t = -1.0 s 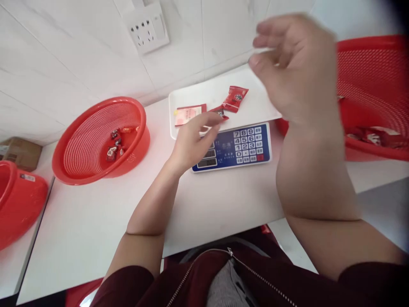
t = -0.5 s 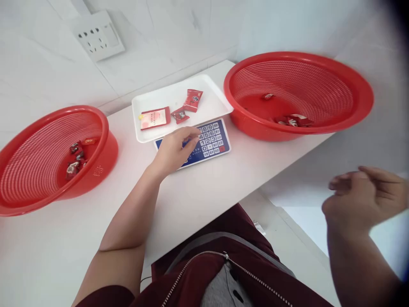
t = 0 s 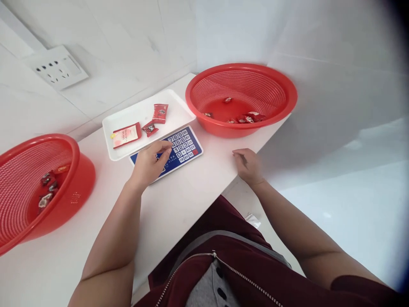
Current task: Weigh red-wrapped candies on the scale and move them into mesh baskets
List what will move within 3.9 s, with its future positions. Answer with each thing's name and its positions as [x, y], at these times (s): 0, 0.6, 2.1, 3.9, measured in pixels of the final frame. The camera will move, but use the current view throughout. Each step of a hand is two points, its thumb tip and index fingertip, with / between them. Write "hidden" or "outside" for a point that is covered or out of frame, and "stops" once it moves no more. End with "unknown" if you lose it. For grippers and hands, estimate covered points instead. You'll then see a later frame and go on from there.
left hand: [170, 150]/[172, 146] [169, 151]/[173, 147] [154, 149]/[162, 143] [149, 150]/[150, 137]

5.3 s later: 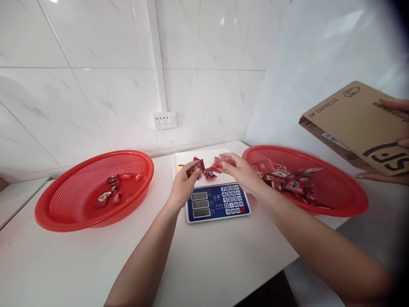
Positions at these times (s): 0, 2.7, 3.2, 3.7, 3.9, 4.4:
red candy with white label: [198, 164] [196, 163] [197, 166] [190, 164] [191, 169] [195, 168]
left hand: [201, 168]/[201, 161] [199, 165]/[200, 157] [200, 169]/[201, 160] [190, 166]/[191, 163] [190, 169]/[192, 165] [194, 168]/[192, 159]

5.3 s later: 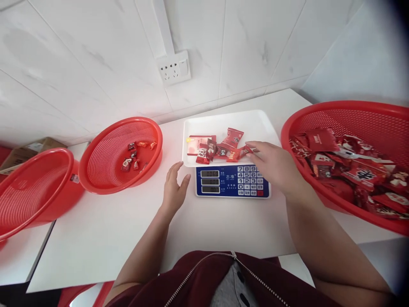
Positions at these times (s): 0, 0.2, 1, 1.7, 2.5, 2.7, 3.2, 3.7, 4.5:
red mesh basket: [35, 192] [35, 192] [35, 192] [35, 192] [35, 192] [35, 192] [51, 221] [67, 248] hidden
blue digital scale with white tray: [231, 155] [231, 155] [227, 157] [221, 152] stops
small dark red candy: [222, 151] [222, 151] [222, 151] [222, 151] [194, 144] [206, 147] stops
small red and orange candy: [242, 153] [233, 144] stops
left hand: [187, 175]/[182, 162] [186, 172]/[177, 160] [184, 170]/[196, 161] [173, 169]/[167, 159] [194, 144]/[195, 130] [167, 152]/[160, 136] unknown
right hand: [250, 153]/[243, 144] [255, 158]/[253, 144] [253, 174]/[252, 161] [249, 164]/[247, 154] stops

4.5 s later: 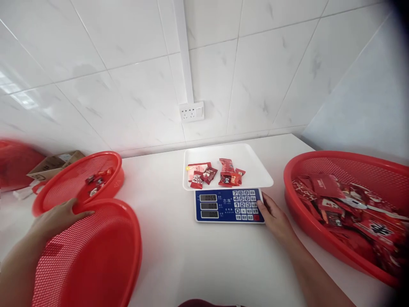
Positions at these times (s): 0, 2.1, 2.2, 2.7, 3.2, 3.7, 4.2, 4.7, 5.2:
flat cream and red packet: [197, 169] [197, 169] [197, 169] [208, 169] [207, 161] [162, 188] stops
red candy packet: [226, 165] [226, 165] [226, 165] [226, 165] [226, 165] [226, 165] [226, 165] [229, 164] [210, 154]
small red and orange candy: [236, 177] [236, 177] [236, 177] [236, 177] [236, 177] [236, 177] [244, 178] [234, 168] [225, 158]
red candy with white label: [197, 181] [197, 181] [197, 181] [197, 181] [206, 171] [177, 182] [145, 194] stops
long dark red snack packet: [226, 179] [226, 179] [226, 179] [226, 179] [226, 179] [226, 179] [234, 181] [238, 170] [222, 181]
right hand: [257, 199]/[254, 191] [266, 203]/[258, 193] [269, 203]/[262, 194] [272, 205]/[265, 199] [272, 206]/[264, 199] [270, 207]/[269, 195] [234, 180]/[231, 168] [244, 166]/[237, 165] [218, 151]/[215, 148]

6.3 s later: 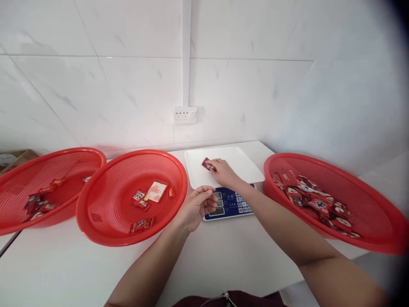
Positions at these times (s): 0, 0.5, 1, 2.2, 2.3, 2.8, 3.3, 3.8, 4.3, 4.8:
small dark red candy: [208, 164] [160, 191] stops
long dark red snack packet: [194, 183] [122, 206] stops
red and white KitKat packet: hidden hidden hidden [229, 199] [226, 199] [223, 195] [215, 173] stops
red snack packet with round emblem: hidden hidden hidden [253, 186] [253, 187] [254, 189] [257, 193] [298, 194] hidden hidden
left hand: [213, 190]/[213, 191] [218, 192]/[215, 191] [240, 188]/[238, 188] [239, 198]/[226, 189] [235, 196]/[222, 187] [228, 190]/[222, 188] [218, 178]/[213, 161] [239, 221]/[248, 213] [241, 233]/[251, 231] [241, 233]/[250, 232]
right hand: [209, 170]/[200, 163] [235, 163]/[233, 146] [314, 218]/[301, 190] [257, 190]/[251, 181] [257, 189]/[251, 181] [257, 193]/[252, 186] [260, 195]/[255, 188] [297, 200]/[295, 187] unknown

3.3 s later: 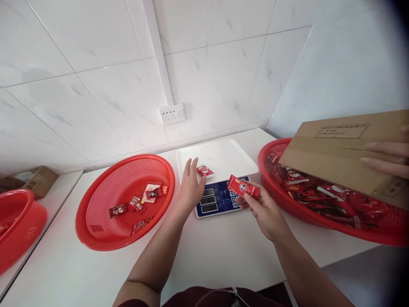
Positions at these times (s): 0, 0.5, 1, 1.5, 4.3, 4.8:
red mesh basket full of candies: [332, 193] [332, 193] [332, 193] [332, 193] [332, 193] [332, 183]
red snack packet with round emblem: [243, 188] [286, 186] hidden hidden hidden hidden
left hand: [205, 175]/[199, 158] [225, 218]/[233, 210] [228, 230]/[237, 227] [228, 229]/[237, 228] [268, 230]/[264, 211] [292, 185]/[283, 178]
right hand: [244, 190]/[243, 183] [284, 193]/[283, 179] unknown

